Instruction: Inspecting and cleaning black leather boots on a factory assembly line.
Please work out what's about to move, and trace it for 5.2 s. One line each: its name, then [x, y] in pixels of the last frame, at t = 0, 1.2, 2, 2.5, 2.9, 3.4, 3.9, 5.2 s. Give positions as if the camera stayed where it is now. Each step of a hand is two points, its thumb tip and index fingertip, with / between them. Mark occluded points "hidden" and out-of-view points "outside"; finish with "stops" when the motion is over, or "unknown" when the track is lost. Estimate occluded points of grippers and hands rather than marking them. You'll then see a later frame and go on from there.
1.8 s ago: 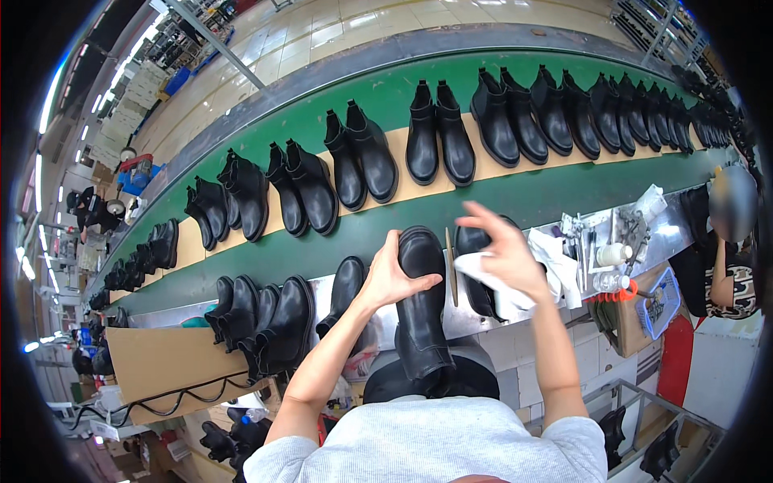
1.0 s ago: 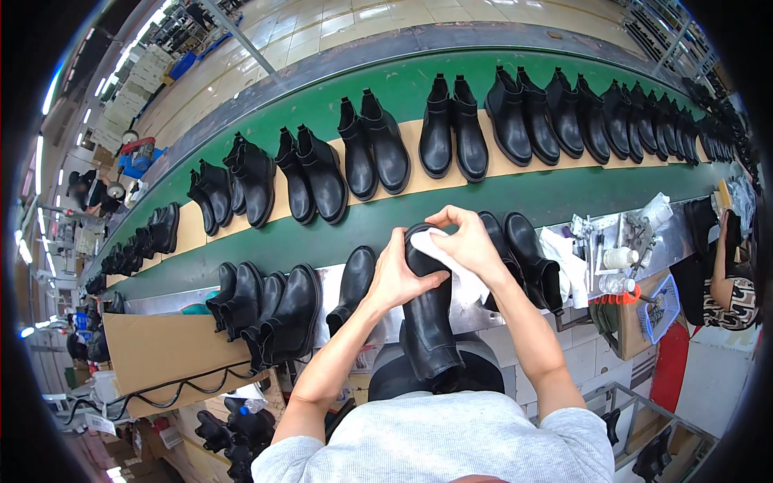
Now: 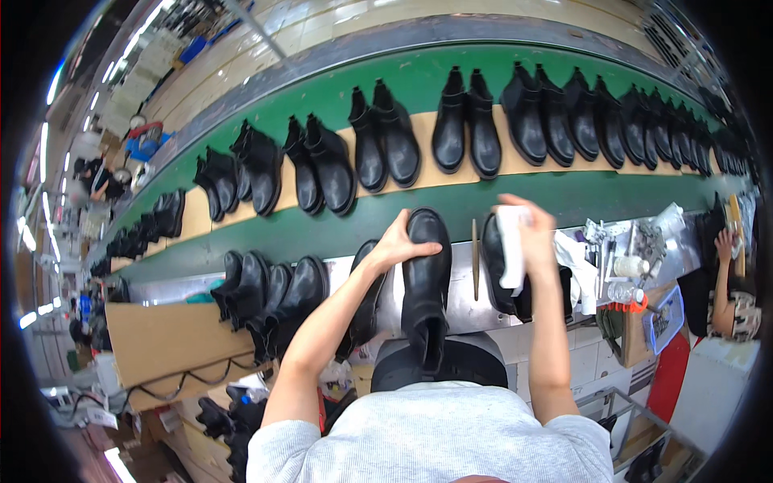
black leather ankle boot: [425, 287] [406, 233] [411, 234] [415, 270] [421, 270] [431, 273] [428, 273] [162, 169]
black leather ankle boot: [364, 296] [354, 263] [343, 259] [363, 280] [361, 280] [343, 288] [343, 286] [128, 169]
white cloth: [512, 245] [582, 264] stops
left hand: [439, 252]/[417, 217] [358, 263]/[382, 257] [348, 250]/[369, 245] [386, 248]/[353, 242] [375, 249]/[349, 241] [360, 247]/[355, 240] [357, 244]/[331, 236] [152, 190]/[148, 187]
right hand: [509, 215]/[504, 201] [435, 228]/[420, 237] [443, 232]/[421, 235] [400, 252]/[439, 220] [412, 253]/[433, 229] [420, 238]/[421, 244] [413, 237]/[412, 245] [442, 252]/[437, 285]

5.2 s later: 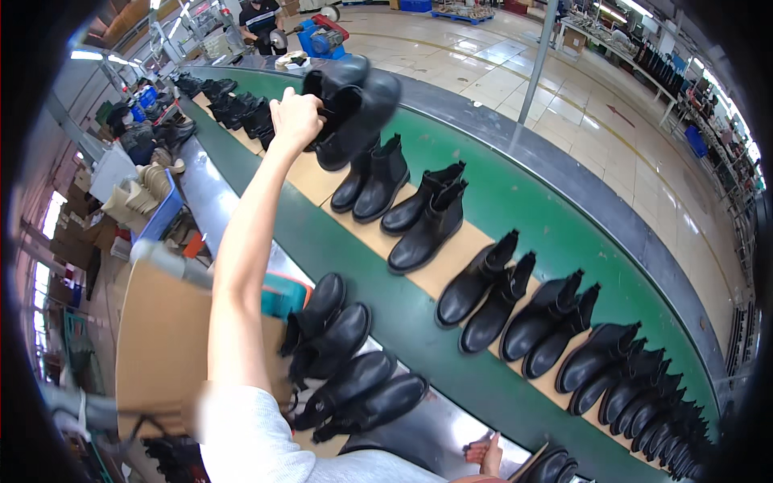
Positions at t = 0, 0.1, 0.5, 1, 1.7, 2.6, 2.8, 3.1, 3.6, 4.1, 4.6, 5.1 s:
black leather ankle boot: [360, 118] [344, 106] [336, 158] [328, 160] stops
black leather ankle boot: [333, 80] [324, 76] [324, 135] [308, 150] stops
black leather ankle boot: [383, 179] [383, 179] [383, 179] [385, 184] [439, 411] [435, 416] [451, 392] [453, 411] [434, 423] [465, 428] [500, 386] [490, 397]
black leather ankle boot: [354, 178] [354, 178] [354, 178] [368, 168] [469, 423] [476, 434] [470, 431] [492, 437] [501, 451] [506, 436] [530, 405] [524, 415]
left hand: [324, 125]/[323, 116] [316, 116]/[313, 111] [314, 148]/[311, 145] [366, 158]/[364, 153] [436, 460]/[439, 457] [427, 405]/[432, 408] [435, 408]/[449, 419] [443, 406]/[460, 420] [447, 433]/[463, 426] [453, 420]/[462, 404] [466, 401]/[467, 405] [461, 410]/[465, 406]
right hand: [502, 435]/[473, 450] [501, 441]/[475, 453] [507, 452]/[480, 462] [506, 445]/[474, 460] [488, 447]/[481, 429] [496, 445]/[491, 432] [513, 449]/[508, 431] [523, 448]/[505, 434] [522, 440]/[500, 434] [530, 434]/[516, 430] [542, 428]/[519, 423] [531, 433]/[513, 425]

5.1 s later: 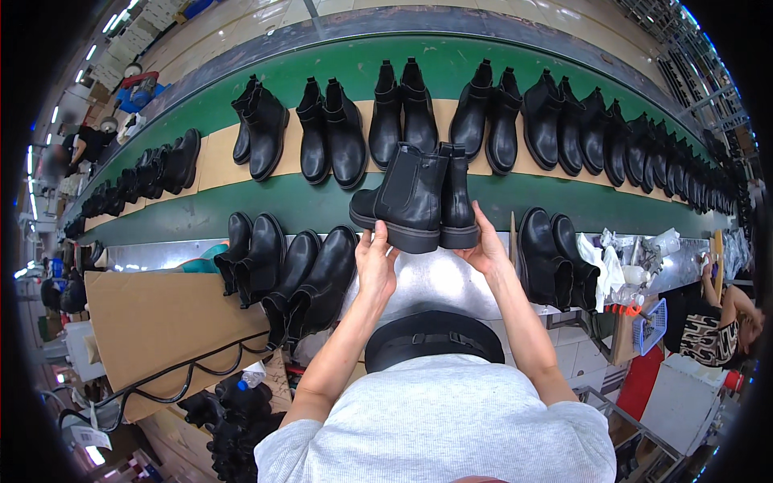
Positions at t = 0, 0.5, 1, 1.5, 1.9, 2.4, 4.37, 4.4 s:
black leather ankle boot: [402, 199] [385, 260] [381, 264] [389, 276] [407, 275] [399, 216] [388, 243] [389, 242]
black leather ankle boot: [457, 197] [454, 254] [456, 256] [477, 262] [449, 264] [458, 209] [454, 245] [454, 245]
pointed wooden stick: [512, 239] [512, 239] [512, 239] [512, 239] [512, 239] [512, 239] [410, 246] [411, 245]
left hand: [377, 222]/[386, 221] [379, 251]/[374, 250] [389, 241]/[357, 224] [385, 242]/[416, 239] [388, 261]/[402, 261] [375, 214]/[385, 218] [383, 253]/[386, 245] [386, 254]/[388, 246]
right hand: [475, 204]/[455, 212] [461, 239]/[457, 247] [440, 235]/[456, 216] [489, 213]/[449, 212] [469, 252]/[451, 254] [487, 202]/[467, 200] [418, 249]/[419, 259] [419, 247]/[421, 258]

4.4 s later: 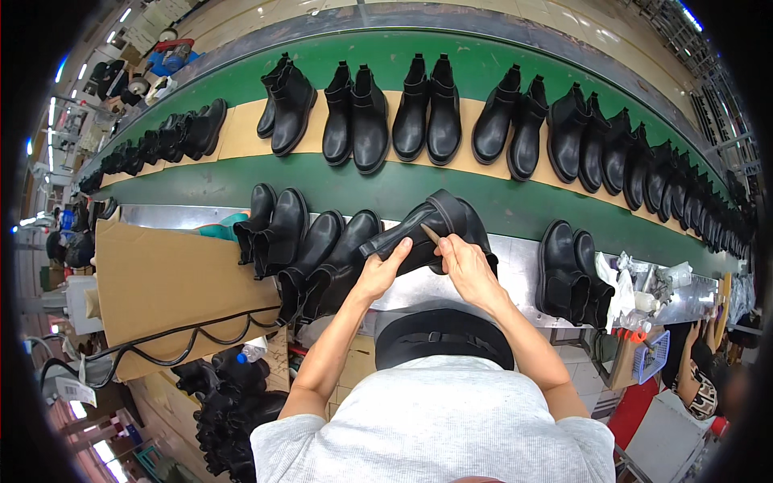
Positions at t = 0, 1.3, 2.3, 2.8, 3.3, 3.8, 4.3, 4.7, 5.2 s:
black leather ankle boot: [413, 232] [428, 235] [423, 233] [413, 239] [388, 215] [195, 86] [214, 126] stops
black leather ankle boot: [476, 235] [476, 235] [476, 235] [476, 235] [428, 234] [222, 75] [256, 123] stops
pointed wooden stick: [435, 238] [451, 238] [474, 246] [484, 246] [528, 243] [536, 253] [548, 274] [545, 256] [541, 259]
pair of black ankle boots: [286, 104] [286, 104] [286, 104] [286, 104] [286, 104] [286, 104] [286, 104] [294, 108] [311, 97]
left hand: [408, 243]/[411, 236] [420, 246]/[425, 240] [410, 244]/[414, 234] [438, 309]/[411, 289] [394, 248]/[384, 244] [189, 109]/[188, 107] [249, 93]/[237, 81] [289, 101]/[278, 98] [277, 96]/[269, 104]
right hand: [444, 240]/[443, 252] [461, 239]/[455, 255] [486, 245]/[479, 257] [479, 266]/[477, 250] [527, 270]/[533, 245] [520, 288]/[548, 256] [537, 301]/[562, 264] [544, 278]/[551, 258] [439, 178]/[444, 154]

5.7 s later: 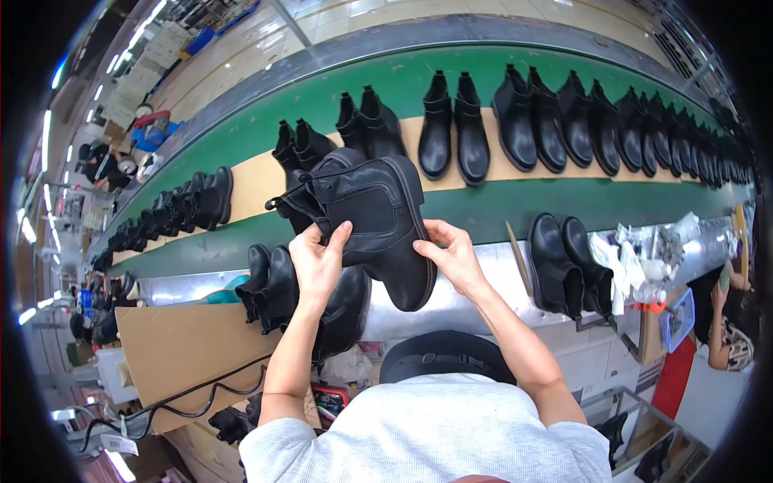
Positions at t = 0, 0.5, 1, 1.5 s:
pair of black ankle boots: [368, 221] [400, 235] [398, 239] [400, 243]
left hand: [346, 224]/[343, 230] [378, 233]/[371, 243] [379, 236]/[366, 257] [382, 239]/[365, 261]
right hand: [413, 243]/[414, 228] [443, 254]/[441, 239] [443, 258]/[441, 243] [444, 262]/[443, 248]

